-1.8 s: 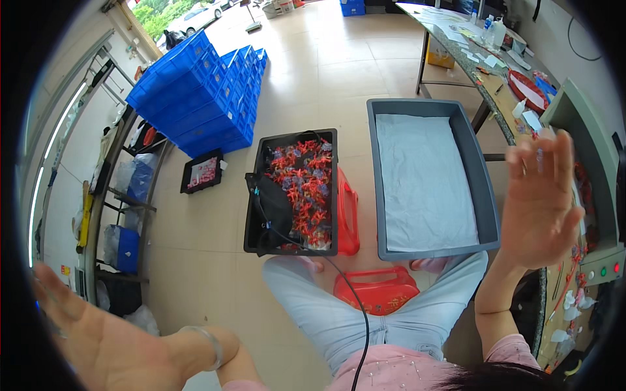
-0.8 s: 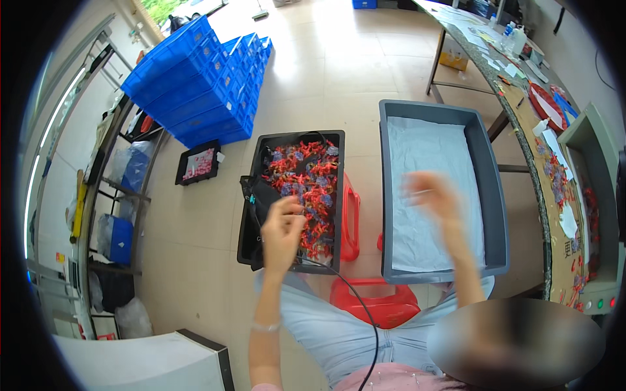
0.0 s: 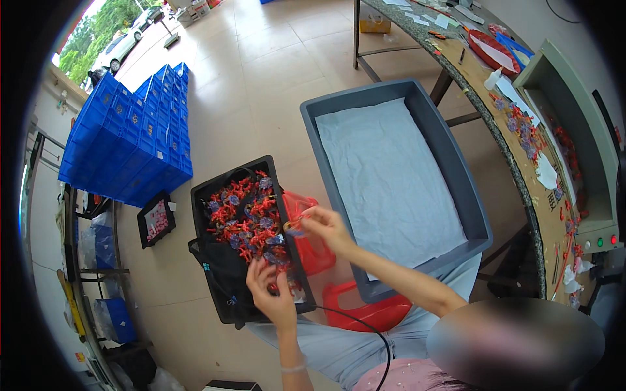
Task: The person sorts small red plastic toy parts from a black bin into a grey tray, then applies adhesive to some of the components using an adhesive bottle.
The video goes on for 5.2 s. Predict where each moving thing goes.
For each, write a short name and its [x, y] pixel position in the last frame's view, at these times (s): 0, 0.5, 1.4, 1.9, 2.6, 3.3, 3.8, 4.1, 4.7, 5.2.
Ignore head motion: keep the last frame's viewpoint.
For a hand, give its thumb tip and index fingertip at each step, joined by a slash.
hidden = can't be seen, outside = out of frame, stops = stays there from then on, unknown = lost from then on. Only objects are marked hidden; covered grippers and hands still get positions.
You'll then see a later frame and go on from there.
red toy figure with blue base: [295, 228] [428, 227] [340, 140] [322, 132] [317, 127] stops
red toy figure with blue base: hidden hidden hidden hidden hidden hidden hidden [259, 189] [341, 126] [325, 128]
red toy figure with blue base: hidden hidden hidden hidden hidden hidden [245, 210] [233, 213] [270, 180] [326, 148]
left hand: [279, 277]/[267, 270] outside/[287, 372] [238, 223]/[235, 223] [184, 295]/[179, 291] [253, 217]/[239, 197] [254, 217]/[249, 209] [248, 212]/[242, 208] [239, 213]/[236, 213] [274, 182]/[275, 177] [330, 153]/[327, 145]
right hand: [305, 221]/[301, 218] [432, 220]/[428, 223] [340, 134]/[340, 138] [321, 131]/[324, 132] [269, 201]/[265, 195] [264, 206]/[264, 200] [273, 200]/[268, 198] [264, 201]/[259, 194] [332, 126]/[337, 122] [322, 126]/[329, 125]

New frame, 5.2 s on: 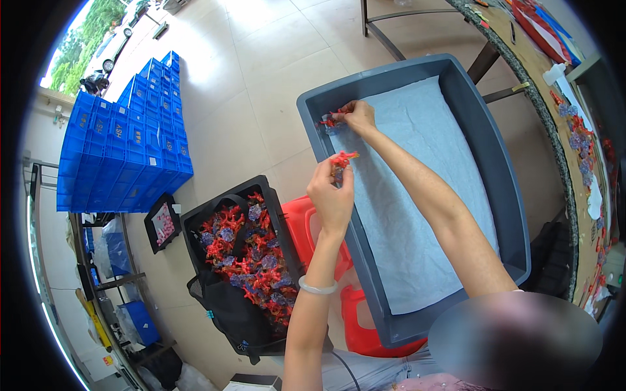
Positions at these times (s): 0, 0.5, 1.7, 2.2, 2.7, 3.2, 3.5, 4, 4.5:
black bag with strap: [233, 308] [233, 308] [233, 308] [233, 308] [220, 304] [243, 313] [222, 304] stops
red toy figure with blue base: [342, 161] [343, 163] [359, 112] stops
red toy figure with blue base: hidden hidden hidden hidden hidden [255, 191] [336, 143] [373, 104] [377, 108]
red toy figure with blue base: hidden hidden hidden hidden hidden hidden hidden [240, 216] [357, 109]
left hand: [348, 168]/[344, 157] [348, 168]/[342, 157] [237, 226]/[230, 214] [235, 240]/[226, 228] [240, 226]/[233, 221] [189, 271]/[167, 256] [248, 217]/[243, 204] [236, 214]/[236, 208] [361, 103]/[357, 106]
right hand: [334, 116]/[344, 113] [352, 110]/[353, 109] [355, 113]/[364, 113] [356, 115]/[367, 117] [293, 172]/[285, 161] [254, 198]/[256, 189] [337, 141]/[334, 143] [366, 101]/[373, 105] [377, 100]/[380, 104]

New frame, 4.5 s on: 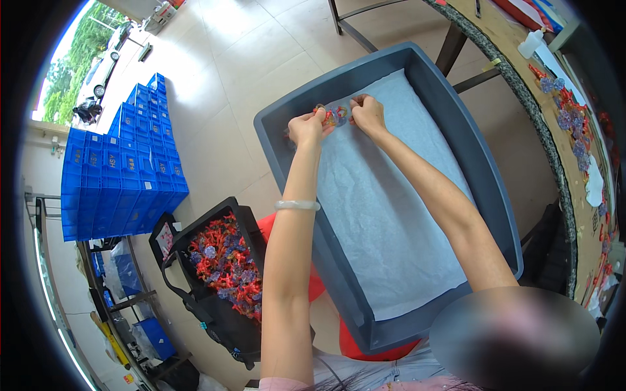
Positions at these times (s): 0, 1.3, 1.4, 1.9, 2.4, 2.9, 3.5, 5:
red toy figure with blue base: [321, 116] [352, 107] stops
handful of red and blue toy figures: hidden hidden hidden hidden [245, 262] [235, 261] [246, 261] [348, 221]
left hand: [324, 110]/[322, 114] [306, 281]/[275, 266] [296, 285]/[266, 270] [260, 299]/[220, 264] [258, 289]/[227, 254] [252, 286]/[223, 255] [255, 285]/[232, 251] [348, 248]/[321, 194]
right hand: [343, 103]/[348, 106] [358, 98]/[372, 93] [349, 108]/[361, 99] [279, 287]/[242, 256] [274, 287]/[237, 253] [250, 287]/[231, 258] [252, 289]/[246, 249] [346, 271]/[336, 216]

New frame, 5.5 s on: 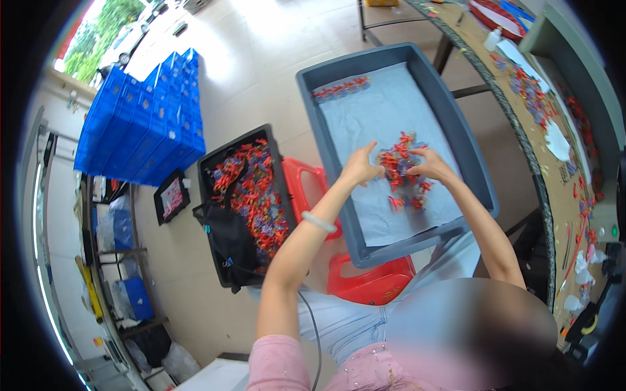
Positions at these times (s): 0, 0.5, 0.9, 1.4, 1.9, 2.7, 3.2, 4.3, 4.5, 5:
grey tray with white liner: [395, 151] [395, 151] [395, 151] [395, 151] [395, 151] [395, 151] [395, 151] [389, 180] [392, 176] [379, 170]
handful of red and blue toy figures: hidden hidden hidden [264, 212] [260, 206] [233, 169] [378, 168] [382, 197] hidden hidden
red toy figure with blue base: hidden [414, 131] [414, 131] [414, 131] [414, 131] [414, 131] [414, 131] [414, 131] [422, 159] [417, 149]
left hand: [374, 170]/[371, 150] [277, 242]/[253, 197] [267, 236]/[261, 192] [265, 238]/[259, 196] [255, 230]/[256, 198] [235, 198]/[234, 159] [373, 187]/[375, 150] [344, 247]/[328, 222] [347, 244]/[324, 219] [318, 158]/[292, 142]
right hand: [408, 171]/[407, 151] [286, 240]/[266, 209] [287, 241]/[267, 205] [274, 238]/[265, 207] [270, 240]/[262, 206] [251, 209]/[238, 167] [385, 193]/[375, 158] [451, 176]/[455, 158] [425, 169]/[426, 152] [424, 161]/[421, 149]

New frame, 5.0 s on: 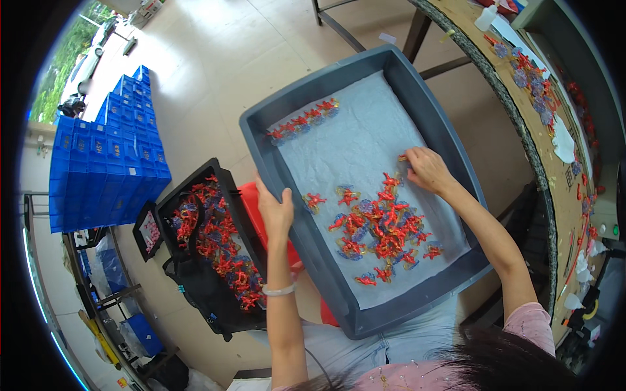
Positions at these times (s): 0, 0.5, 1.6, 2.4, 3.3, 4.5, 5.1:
red toy figure with blue base: [406, 161] [386, 131] [348, 103] stops
red toy figure with blue base: [390, 182] [390, 182] [390, 182] [399, 150] [369, 95] [360, 98] [360, 98]
red toy figure with blue base: [347, 195] [347, 195] [347, 195] [347, 195] [347, 195] [356, 192] [369, 164]
left hand: [290, 192]/[256, 177] [292, 192]/[269, 180] stops
right hand: [415, 172]/[411, 160] [394, 132]/[397, 125] [365, 104]/[354, 101] [399, 165]/[398, 151] [379, 95]/[372, 92] [362, 190]/[352, 186] [382, 169]/[377, 158]

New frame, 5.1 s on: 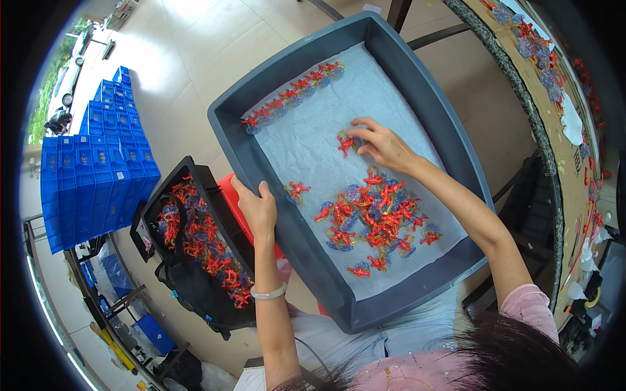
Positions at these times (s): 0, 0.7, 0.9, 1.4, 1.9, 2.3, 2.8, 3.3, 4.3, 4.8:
red toy figure with blue base: [347, 143] [345, 62] stops
red toy figure with blue base: [296, 191] [296, 191] [296, 191] [298, 199] [358, 107] [378, 112] [372, 106] [361, 54] stops
red toy figure with blue base: hidden hidden hidden hidden hidden hidden hidden hidden [320, 210] [273, 143]
right hand: [363, 148]/[357, 136] [347, 69]/[353, 59] [349, 70]/[353, 57] [304, 207]/[292, 186] [353, 127]/[355, 109] [373, 131]/[385, 111] [383, 113]/[380, 108] [373, 53]/[369, 51] [326, 208]/[322, 204] [273, 138]/[274, 132]

